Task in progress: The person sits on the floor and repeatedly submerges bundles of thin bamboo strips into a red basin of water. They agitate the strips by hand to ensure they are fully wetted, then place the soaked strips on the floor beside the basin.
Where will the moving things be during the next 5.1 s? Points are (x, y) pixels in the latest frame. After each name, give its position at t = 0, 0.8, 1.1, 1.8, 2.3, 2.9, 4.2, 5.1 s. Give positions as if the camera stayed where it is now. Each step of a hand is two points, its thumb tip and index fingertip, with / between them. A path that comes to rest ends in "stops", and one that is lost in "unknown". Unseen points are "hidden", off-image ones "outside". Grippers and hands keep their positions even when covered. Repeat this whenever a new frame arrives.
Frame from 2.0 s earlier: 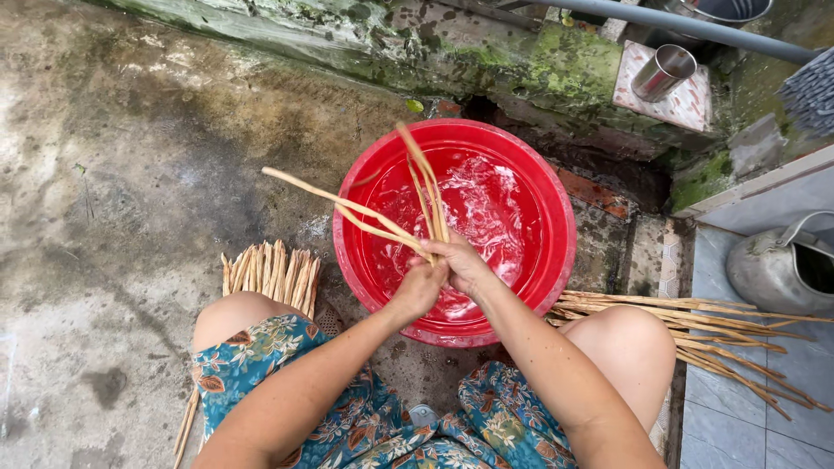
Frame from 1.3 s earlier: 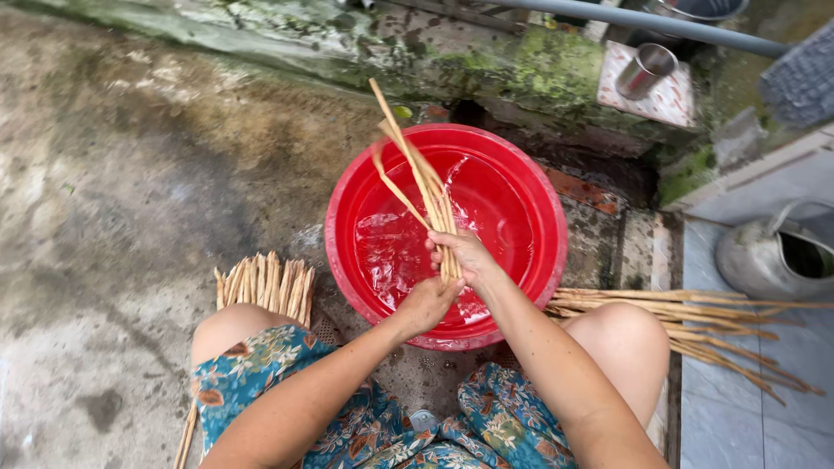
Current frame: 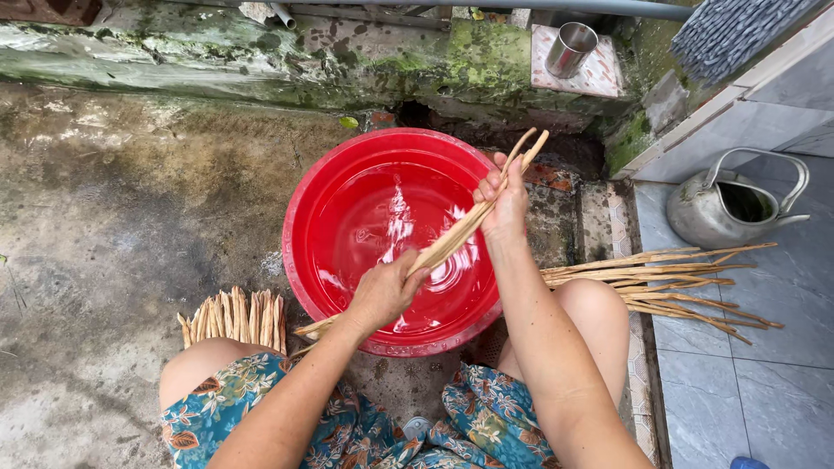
bundle of thin tan strips: (438, 250) (450, 259) (443, 255) (431, 244) (409, 221) (447, 254) (450, 213) (319, 168)
left hand: (427, 270)/(416, 266) (436, 276)/(430, 276) (432, 271)/(428, 267) (433, 261)/(433, 279) (412, 244)/(419, 248) (439, 272)/(434, 276) (427, 270)/(436, 274) (381, 226)/(386, 211)
right hand: (520, 156)/(499, 157) (571, 146)/(545, 154) (557, 148)/(537, 149) (447, 182)/(437, 181) (455, 183)/(425, 179) (504, 164)/(486, 172) (458, 190)/(444, 184) (412, 230)/(382, 234)

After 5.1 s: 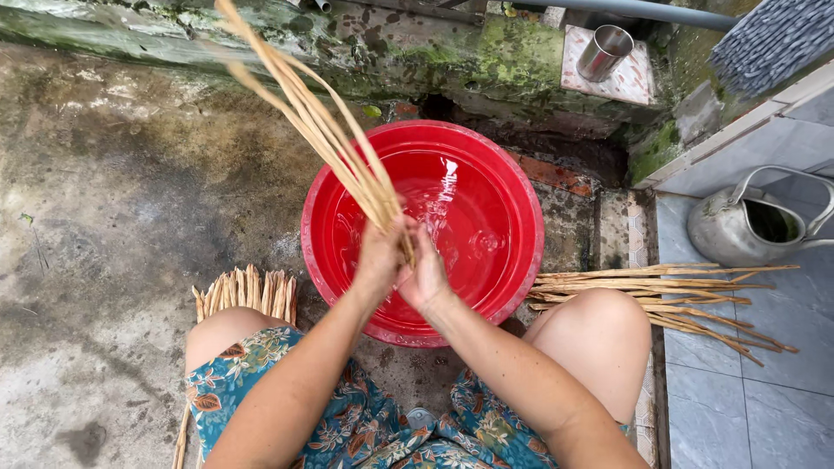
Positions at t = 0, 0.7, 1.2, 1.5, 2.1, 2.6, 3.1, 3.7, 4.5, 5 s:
bundle of thin tan strips: (341, 154) (479, 217) (423, 190) (475, 227) (425, 188) (386, 213) (390, 233) (616, 164) (671, 328) (656, 320)
left hand: (399, 217)/(404, 202) (458, 278)/(459, 295) (422, 262)/(426, 288) (447, 298)/(451, 301) (425, 312)/(417, 293) (407, 311)/(402, 294) (415, 288)/(426, 241) (402, 244)/(384, 202) (373, 266)/(370, 238) (369, 256)/(362, 226)
right hand: (428, 223)/(397, 224) (486, 176)/(469, 177) (411, 212)/(404, 205) (490, 179)/(470, 186) (435, 256)/(441, 246) (428, 298)/(426, 287) (428, 284)/(427, 280) (728, 209)/(733, 217) (590, 311)/(586, 312) (563, 284)/(557, 286)

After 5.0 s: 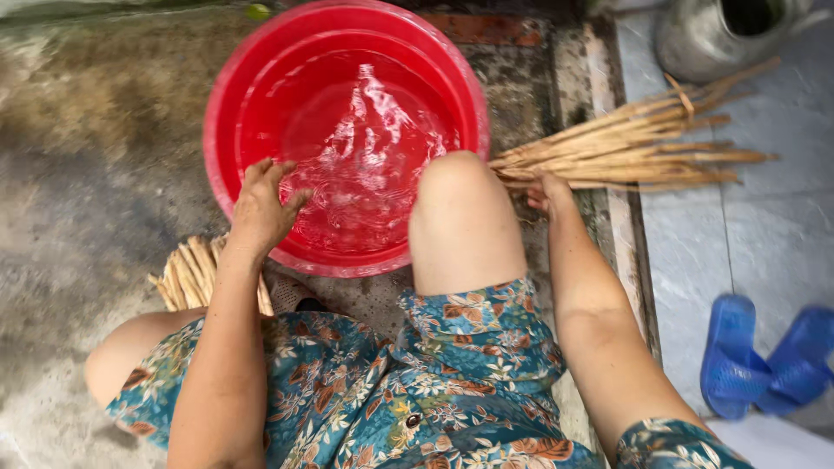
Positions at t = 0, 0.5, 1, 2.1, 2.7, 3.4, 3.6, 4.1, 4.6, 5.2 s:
bundle of thin tan strips: hidden hidden hidden (183, 358) (157, 357) (138, 245) (199, 183) (357, 123) (357, 183) (306, 114)
left hand: (307, 194)/(289, 163) (118, 269)/(86, 261) (261, 354)/(198, 371) (215, 372)/(208, 374) (188, 374)/(182, 370) (219, 226)/(205, 207) (251, 173)/(242, 158) (279, 158)/(269, 129) (309, 194)/(300, 178) (333, 111)/(335, 111)
right hand: (531, 159)/(526, 162) (546, 57)/(535, 59) (448, 28)/(436, 26) (423, 67)/(413, 63) (420, 78)/(408, 71) (351, 205)/(314, 130) (350, 180)/(357, 168) (393, 183)/(392, 169) (413, 229)/(412, 226) (354, 184)/(355, 168)

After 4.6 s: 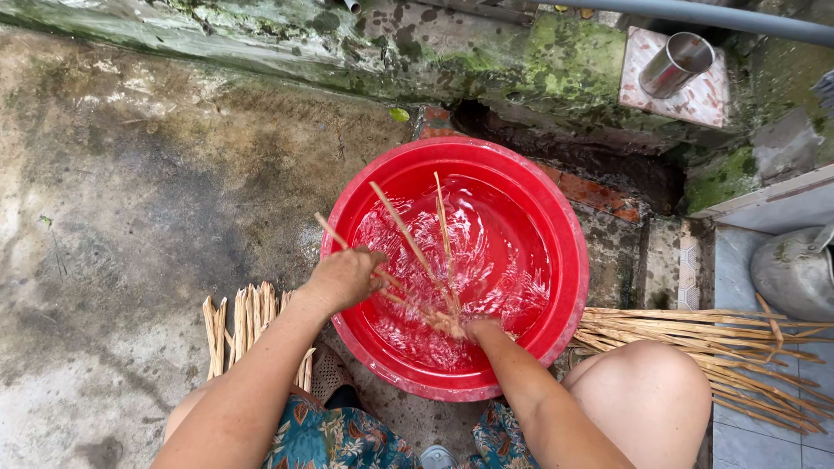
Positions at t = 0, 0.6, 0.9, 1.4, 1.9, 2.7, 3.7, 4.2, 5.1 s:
bundle of thin tan strips: (420, 274) (416, 215) (379, 233) (461, 174) (481, 205) (505, 211) (445, 218) (478, 251) (499, 248)
left hand: (390, 283)/(384, 263) (439, 219)/(439, 218) (330, 146)/(342, 153) (334, 134)/(317, 158) (490, 237)/(486, 253) (400, 264)/(410, 252) (430, 261)/(436, 259) (463, 281)/(468, 293) (475, 318)/(467, 333)
right hand: (459, 337)/(458, 332) (436, 290)/(440, 274) (435, 311)/(445, 298) (506, 246)/(499, 249) (470, 224)/(469, 229) (683, 160)/(641, 162) (538, 197)/(493, 204) (520, 208)/(512, 209) (516, 200)/(507, 195)

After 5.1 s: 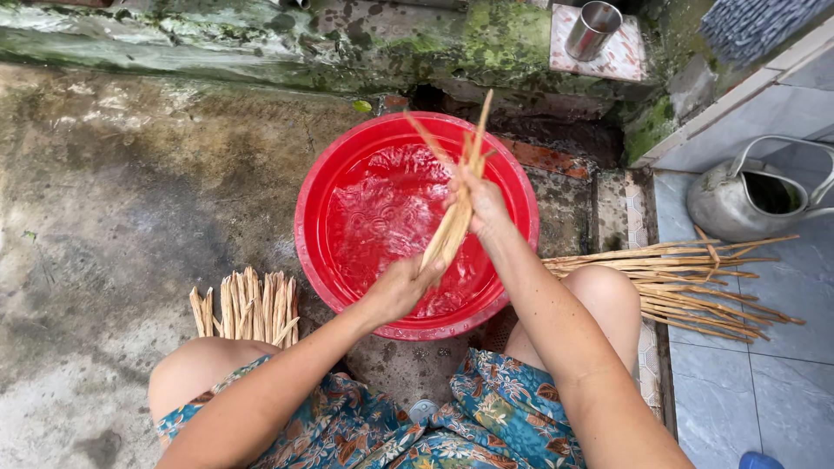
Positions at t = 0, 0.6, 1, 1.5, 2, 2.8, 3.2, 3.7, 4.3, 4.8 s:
bundle of thin tan strips: (460, 208) (431, 187) (476, 212) (473, 194) (408, 208) (398, 206) (410, 210) (449, 213) (389, 173) (408, 171)
left hand: (442, 269)/(439, 288) (422, 243)/(419, 271) (407, 282)/(397, 272) (398, 220)/(389, 191) (390, 168)/(419, 164) (378, 158)/(413, 156) (405, 170)/(422, 181) (448, 206)/(462, 219) (395, 166)/(407, 176) (388, 170)/(400, 153)
right hand: (472, 166)/(464, 163) (407, 205)/(398, 195) (541, 147)/(531, 145) (494, 141)/(468, 162) (409, 168)/(415, 140) (397, 177)/(389, 150) (408, 164)/(407, 141) (492, 126)/(476, 138) (431, 153)/(421, 141) (404, 177)/(395, 159)

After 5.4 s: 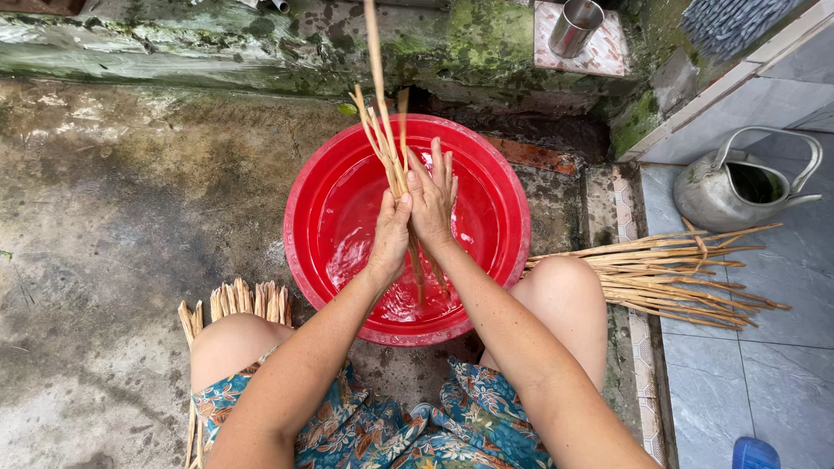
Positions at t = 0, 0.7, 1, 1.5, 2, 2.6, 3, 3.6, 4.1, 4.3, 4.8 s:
bundle of thin tan strips: (397, 180) (399, 153) (408, 170) (407, 165) (355, 149) (313, 143) (293, 138) (438, 156) (463, 183) (434, 168) (409, 177)
left hand: (405, 191)/(414, 181) (357, 159)/(388, 152) (390, 186)/(411, 177) (408, 184)/(423, 189) (390, 170)/(383, 155) (343, 156)/(323, 137) (331, 155)/(336, 156) (415, 224)/(418, 234) (424, 251)/(431, 266) (401, 232)/(407, 234) (399, 235)/(408, 250)
right hand: (412, 173)/(410, 153) (405, 186)/(395, 200) (406, 190)/(394, 179) (416, 170)/(415, 150) (413, 195)/(385, 197) (379, 208)/(371, 197) (386, 213)/(375, 202) (418, 180)/(413, 180) (466, 157)/(450, 155) (416, 183)/(408, 172) (396, 197)/(383, 189)

